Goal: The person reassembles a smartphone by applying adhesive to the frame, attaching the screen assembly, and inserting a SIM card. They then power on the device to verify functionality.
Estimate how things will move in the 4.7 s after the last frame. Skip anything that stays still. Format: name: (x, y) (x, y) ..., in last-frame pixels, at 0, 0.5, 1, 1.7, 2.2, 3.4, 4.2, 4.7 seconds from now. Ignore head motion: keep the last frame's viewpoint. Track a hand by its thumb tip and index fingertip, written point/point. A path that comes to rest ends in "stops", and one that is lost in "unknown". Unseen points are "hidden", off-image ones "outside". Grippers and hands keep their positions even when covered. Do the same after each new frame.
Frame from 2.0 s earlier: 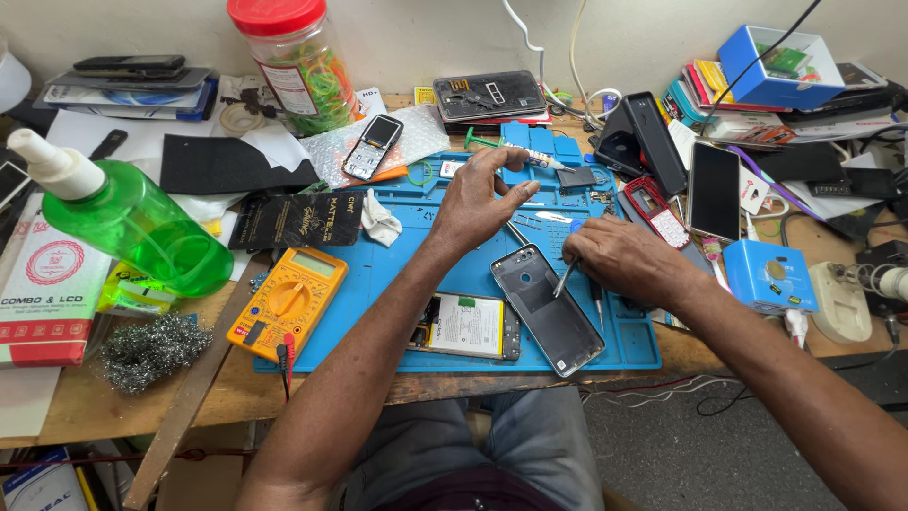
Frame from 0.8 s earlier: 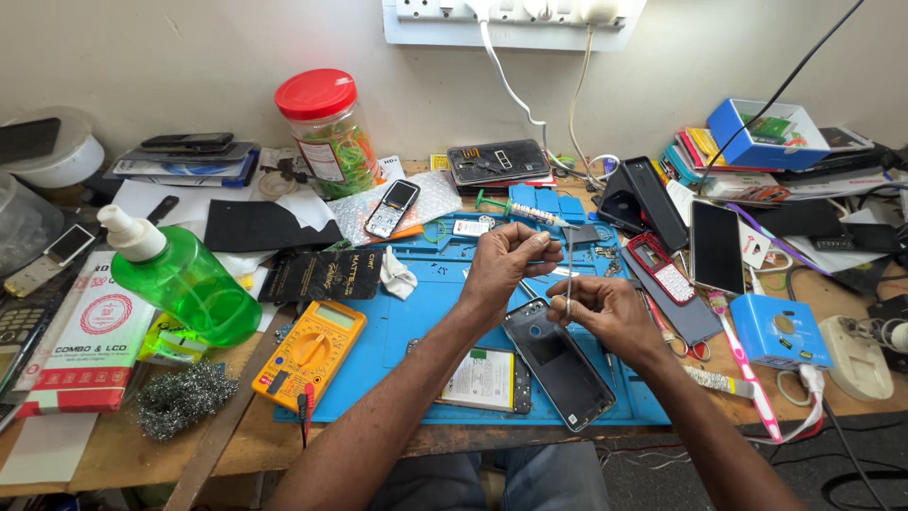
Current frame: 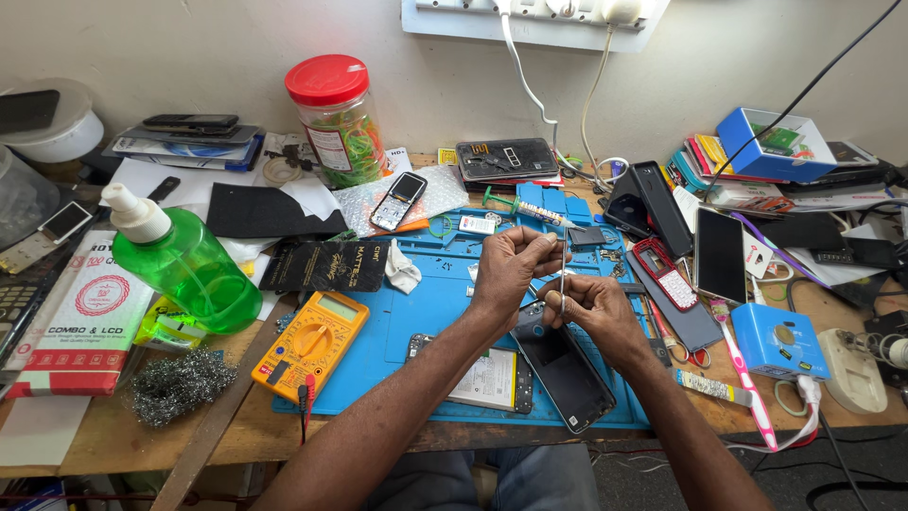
right hand: (548, 300)/(541, 301) (545, 298)/(542, 307) (546, 299)/(543, 308) (536, 303)/(548, 312) (534, 304)/(552, 318) (535, 301)/(553, 319) (532, 303)/(544, 318) (531, 304)/(544, 325)

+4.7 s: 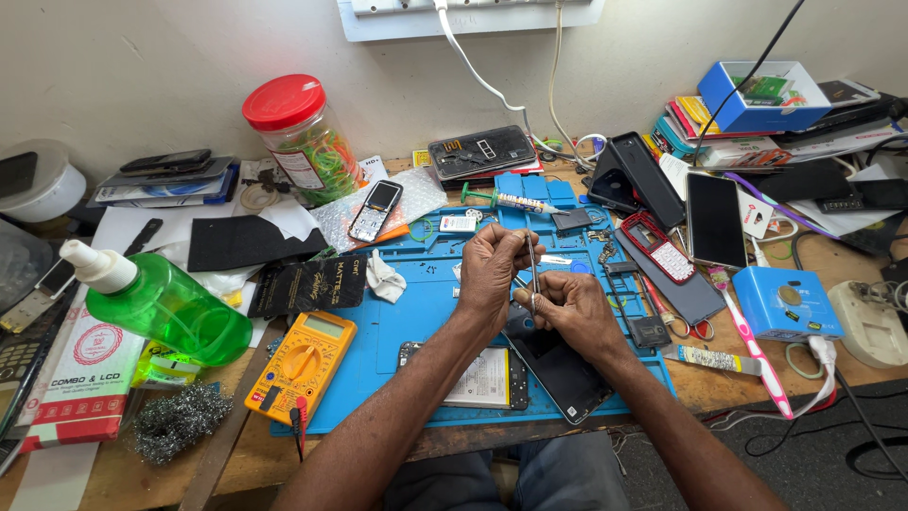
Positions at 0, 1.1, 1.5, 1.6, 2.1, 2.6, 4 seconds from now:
dark phone back cover: (558, 365) (558, 365) (558, 365) (558, 365) (558, 365) (570, 357) (568, 348)
left hand: (521, 232)/(523, 241) (521, 232)/(519, 244) (524, 231)/(526, 240) (524, 231)/(526, 241) (522, 232)/(524, 241) (513, 230)/(517, 239) (527, 260)/(515, 266)
right hand: (517, 296)/(534, 315) (520, 298)/(532, 315) (533, 289)/(529, 308) (540, 283)/(532, 304) (539, 287)/(535, 307) (529, 303)/(556, 296) (545, 316)/(572, 297)

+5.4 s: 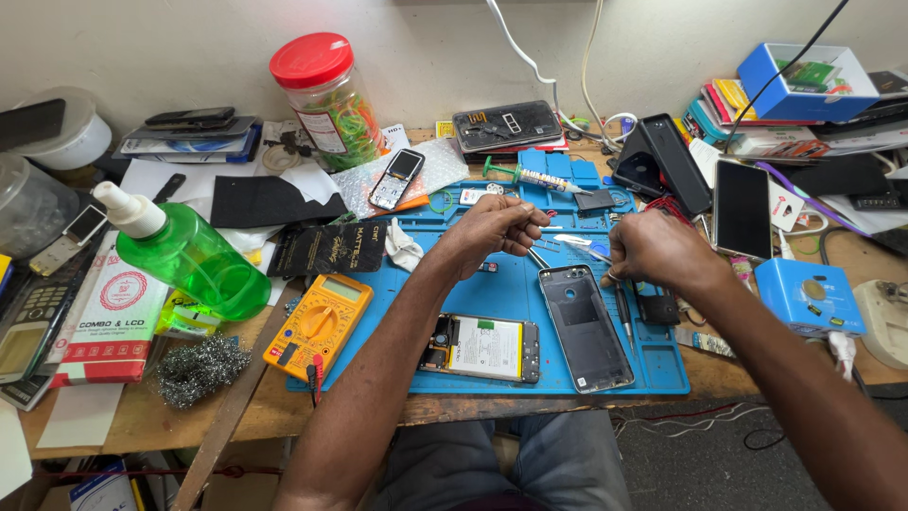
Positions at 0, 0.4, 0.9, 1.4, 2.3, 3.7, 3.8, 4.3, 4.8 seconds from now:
black screen protector packet with gold text: (328, 248) (328, 248) (328, 248) (328, 248) (328, 248) (301, 268) (299, 259) (306, 252) (313, 243)
left hand: (530, 205)/(546, 224) (528, 197)/(549, 225) (522, 188)/(546, 225) (527, 185)/(539, 227) (395, 337)/(392, 306) (365, 305)/(350, 250) (345, 263)/(348, 228) (297, 198)/(320, 175) (289, 178)/(302, 139)
right hand: (611, 286)/(630, 270) (593, 226)/(593, 216) (554, 230)/(556, 223) (542, 240)/(551, 235) (526, 292)/(513, 276) (613, 270)/(620, 257) (617, 271)/(624, 257) (623, 281)/(630, 269) (633, 274)/(642, 257)

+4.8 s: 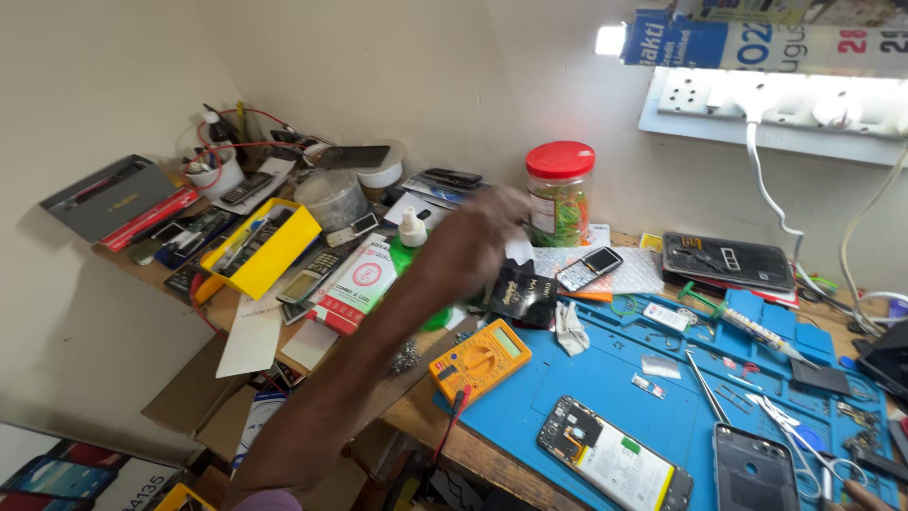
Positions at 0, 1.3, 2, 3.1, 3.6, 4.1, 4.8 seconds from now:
black screen protector packet with gold text: (516, 295) (516, 295) (516, 295) (520, 121) (456, 217) stops
yellow glue tube with blue nozzle: (381, 307) (381, 307) (381, 307) (381, 307) (381, 307) (488, 407) outside
left hand: (514, 235)/(538, 210) outside/(596, 497) (507, 365)/(514, 329) (474, 116)/(486, 118) (372, 177)/(384, 175) (332, 298)/(341, 275) outside
right hand: (837, 472)/(858, 458) (805, 504)/(823, 471) (803, 485)/(821, 463) (800, 444)/(819, 434) unknown

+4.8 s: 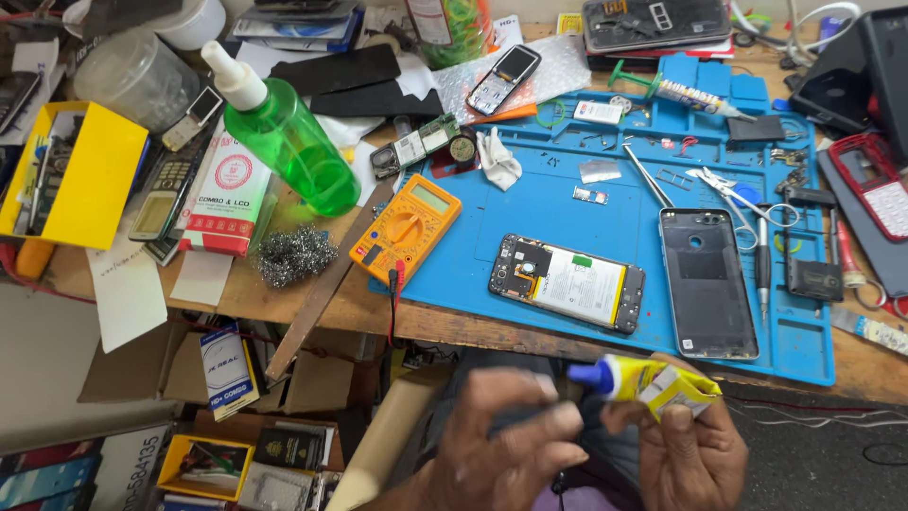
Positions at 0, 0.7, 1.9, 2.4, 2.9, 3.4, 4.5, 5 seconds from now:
opened smartphone with white battery: (566, 284) (566, 284) (566, 284) (563, 287) (575, 269) (576, 267) (563, 282) (566, 283)
yellow glue tube with blue nozzle: (653, 383) (603, 412) (699, 398) (668, 366) (710, 353) (728, 345) (786, 335) (704, 311)
small blue glue cap: (582, 375) (549, 444) hidden hidden hidden hidden (496, 226) (496, 226)
left hand: (586, 459)/(579, 412) (586, 449)/(577, 419) (519, 277)/(507, 279) (512, 305)/(531, 244) (514, 279)/(524, 252) (523, 285)/(529, 242) (511, 314)/(519, 262) (517, 303)/(523, 250)
right hand: (666, 406)/(650, 364) (640, 416)/(648, 368) (676, 396)/(692, 389) (664, 368)/(676, 371) (698, 361)/(707, 340) (714, 351)/(729, 328) (769, 336)/(781, 321) (688, 315)/(701, 292)

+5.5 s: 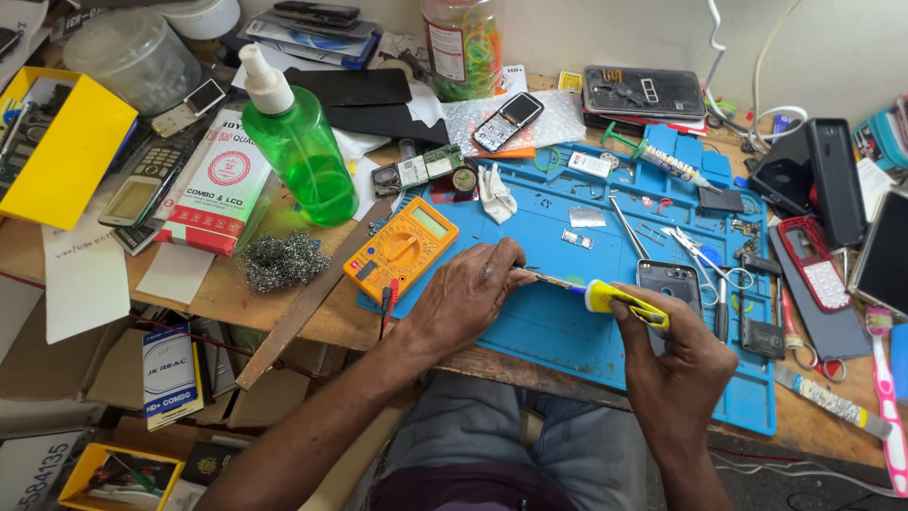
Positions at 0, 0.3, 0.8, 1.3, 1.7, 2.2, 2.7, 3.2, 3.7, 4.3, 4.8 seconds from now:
opened smartphone with white battery: (550, 280) (544, 273) (542, 273) (542, 273) (541, 274) (543, 275) (559, 282) (559, 309) (562, 315) (555, 307) (553, 309)
yellow glue tube with blue nozzle: (619, 301) (608, 289) (607, 288) (607, 289) (608, 288) (609, 288) (667, 269) (725, 328) (548, 380) (481, 304) (515, 210)
left hand: (531, 277)/(513, 264) (526, 271)/(508, 259) (529, 271)/(507, 260) (530, 272)/(508, 261) (530, 272)/(508, 261) (529, 271)/(507, 262) (528, 275)/(508, 264) (508, 329)/(507, 289) (542, 411)/(548, 347) (473, 313)/(474, 279) (521, 229)/(514, 195)
right hand: (619, 305)/(630, 282) (606, 293)/(618, 274) (605, 293)/(616, 274) (606, 292)/(616, 275) (608, 291)/(618, 274) (610, 292)/(620, 275) (667, 275)/(668, 264) (770, 339)/(744, 309) (584, 376)/(551, 347) (604, 297)/(585, 278) (634, 273)/(615, 258)

